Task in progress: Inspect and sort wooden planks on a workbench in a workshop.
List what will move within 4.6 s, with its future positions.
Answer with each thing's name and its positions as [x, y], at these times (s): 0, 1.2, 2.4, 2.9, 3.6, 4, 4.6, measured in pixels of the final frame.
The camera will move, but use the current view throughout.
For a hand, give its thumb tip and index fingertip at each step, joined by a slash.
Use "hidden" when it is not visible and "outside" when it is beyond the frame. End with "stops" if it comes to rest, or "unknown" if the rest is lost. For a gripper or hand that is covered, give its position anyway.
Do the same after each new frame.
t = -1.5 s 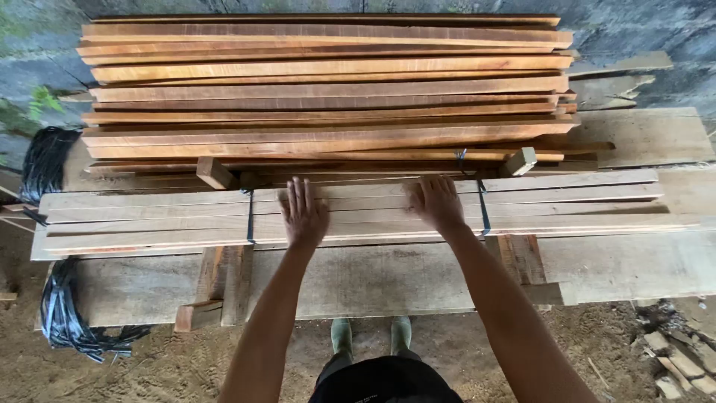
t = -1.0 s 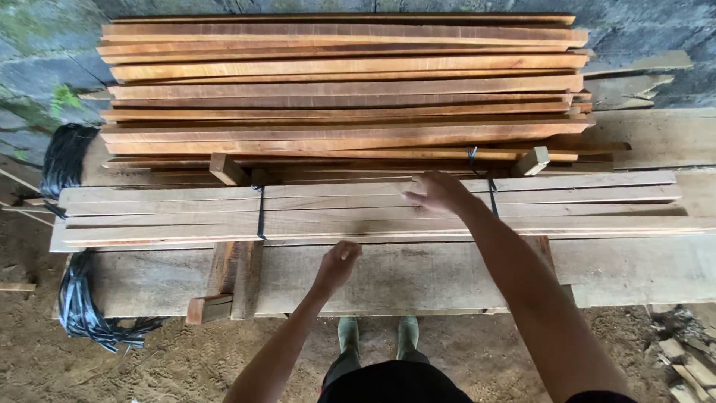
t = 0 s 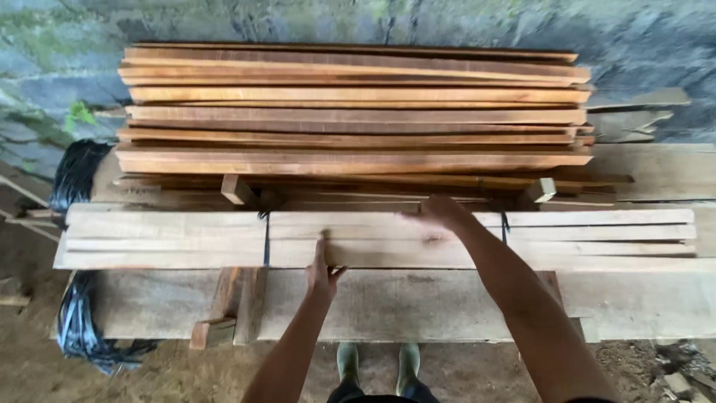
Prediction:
tied bundle of pale wooden slats: [386, 238] [532, 273] outside outside outside outside outside
left hand: [322, 238]/[327, 253] [416, 215]/[405, 192] outside/[658, 228] outside outside outside outside
right hand: [400, 217]/[426, 227] [584, 330]/[655, 323] outside outside outside outside outside

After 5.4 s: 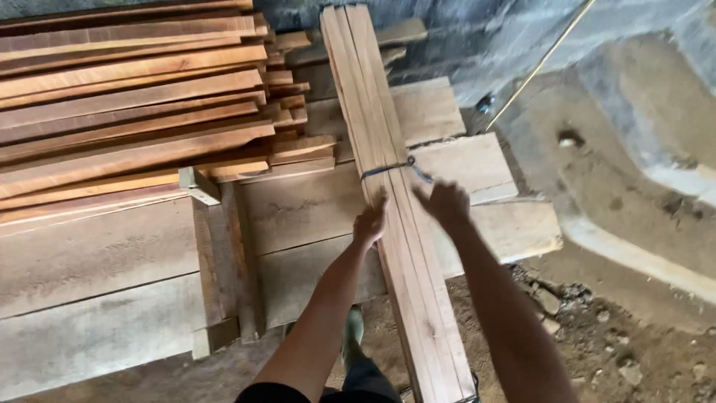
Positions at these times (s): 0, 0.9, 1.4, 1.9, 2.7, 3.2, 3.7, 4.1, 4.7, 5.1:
tied bundle of pale wooden slats: [413, 272] [414, 273] [415, 278] [409, 281] [411, 290] [411, 288] [435, 265] stops
left hand: [384, 211]/[379, 213] [386, 211]/[374, 214] [398, 216]/[373, 217] [389, 220]/[369, 214] [390, 227]/[371, 212] [380, 234]/[361, 212] [278, 241]/[272, 216] [87, 296]/[60, 275] outside outside
right hand: [411, 199]/[431, 195] [372, 194]/[395, 170] [365, 196]/[392, 157] [366, 197]/[389, 163] [364, 205]/[393, 169] [364, 209]/[390, 179] [317, 232]/[330, 197] [201, 270]/[195, 242] [93, 284]/[75, 253] [96, 257]/[74, 230]

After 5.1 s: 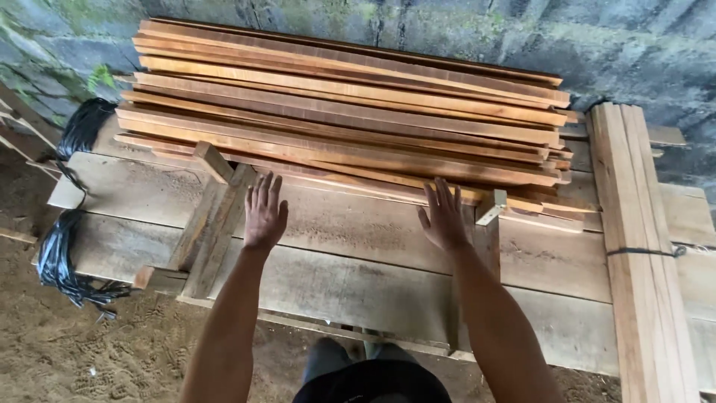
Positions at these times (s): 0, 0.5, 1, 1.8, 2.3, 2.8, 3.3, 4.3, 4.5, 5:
long reddish-brown wooden slat: [352, 60] [352, 60] [352, 60] [352, 60] [340, 83] [341, 86] [337, 87] [344, 94] [352, 102] [353, 120]
left hand: [285, 204]/[281, 178] [266, 190]/[267, 165] [258, 171]/[260, 147] [276, 87]/[280, 65] [296, 45]/[292, 32] [305, 58]/[290, 37] [303, 55]/[289, 35] [292, 71]/[291, 58] [289, 89]/[288, 65] [272, 88]/[270, 87]
right hand: [419, 208]/[425, 184] [409, 192]/[416, 168] [389, 196]/[396, 172] [407, 110]/[412, 82] [387, 77]/[405, 47] [392, 80]/[408, 53] [390, 77]/[409, 56] [402, 93]/[411, 76] [408, 105]/[413, 86] [406, 120]/[417, 106]

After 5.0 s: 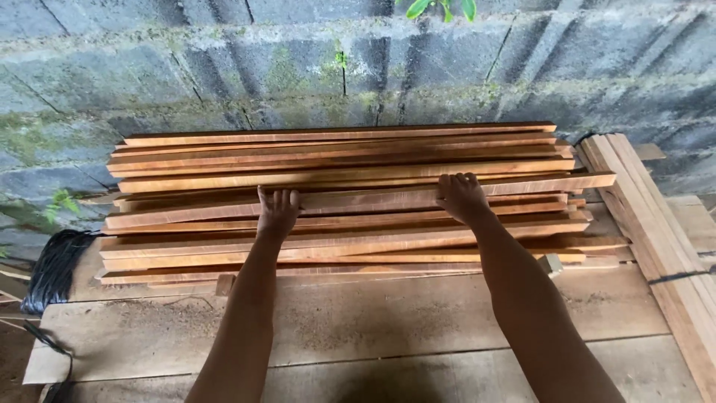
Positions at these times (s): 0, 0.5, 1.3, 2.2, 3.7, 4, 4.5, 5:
long reddish-brown wooden slat: [364, 200] [371, 213] [369, 229] [379, 249] [387, 294] stops
left hand: [292, 198]/[290, 197] [286, 220]/[273, 196] [300, 240]/[284, 218] [300, 251]/[291, 243] [314, 307]/[302, 292] [321, 312]/[307, 294] [325, 314]/[311, 298] [330, 302]/[311, 301]
right hand: [433, 199]/[443, 185] [462, 215]/[466, 199] [475, 233]/[485, 217] [488, 246]/[491, 231] [473, 296]/[475, 280] [459, 305]/[462, 286] [450, 303]/[456, 285] [439, 297]/[457, 290]

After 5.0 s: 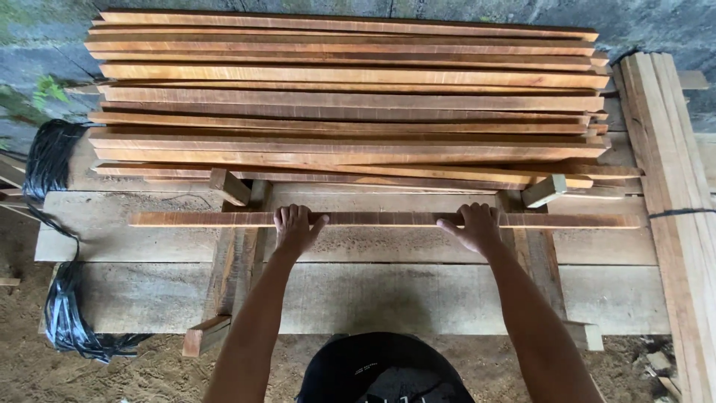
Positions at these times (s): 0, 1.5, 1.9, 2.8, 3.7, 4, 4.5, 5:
long reddish-brown wooden slat: [383, 219] [368, 217] [371, 214] [372, 214] [374, 209] [380, 208] [375, 212] [375, 211]
left hand: [326, 219]/[307, 216] [316, 205]/[297, 210] [317, 211]/[302, 208] [320, 209]/[305, 204] [377, 209]/[379, 194] [369, 210]/[365, 195] [320, 206]/[307, 201] [320, 205]/[308, 201]
right hand: [440, 224]/[460, 219] [429, 223]/[448, 217] [424, 217]/[444, 214] [433, 215]/[446, 210] [379, 207]/[387, 206] [401, 207]/[408, 206] [429, 211]/[441, 203] [425, 210]/[444, 204]

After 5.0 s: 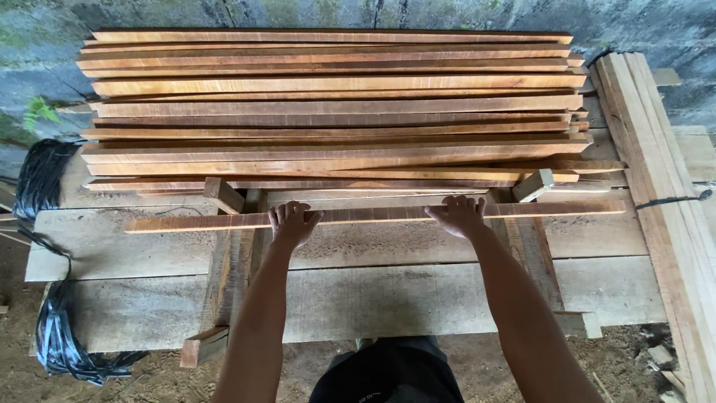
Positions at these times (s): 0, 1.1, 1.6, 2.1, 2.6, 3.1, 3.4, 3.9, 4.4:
left hand: [320, 212]/[308, 209] [320, 211]/[307, 207] [320, 207]/[308, 203] [322, 208]/[309, 204] [323, 207]/[310, 204] [322, 208]/[310, 204] [323, 208]/[310, 205] [321, 209]/[306, 205] [297, 168]/[290, 168]
right hand: [426, 210]/[443, 205] [425, 208]/[443, 203] [426, 205]/[443, 200] [427, 206]/[445, 201] [427, 206]/[445, 201] [427, 206]/[444, 201] [428, 207]/[445, 202] [427, 206]/[443, 201] [445, 164]/[448, 154]

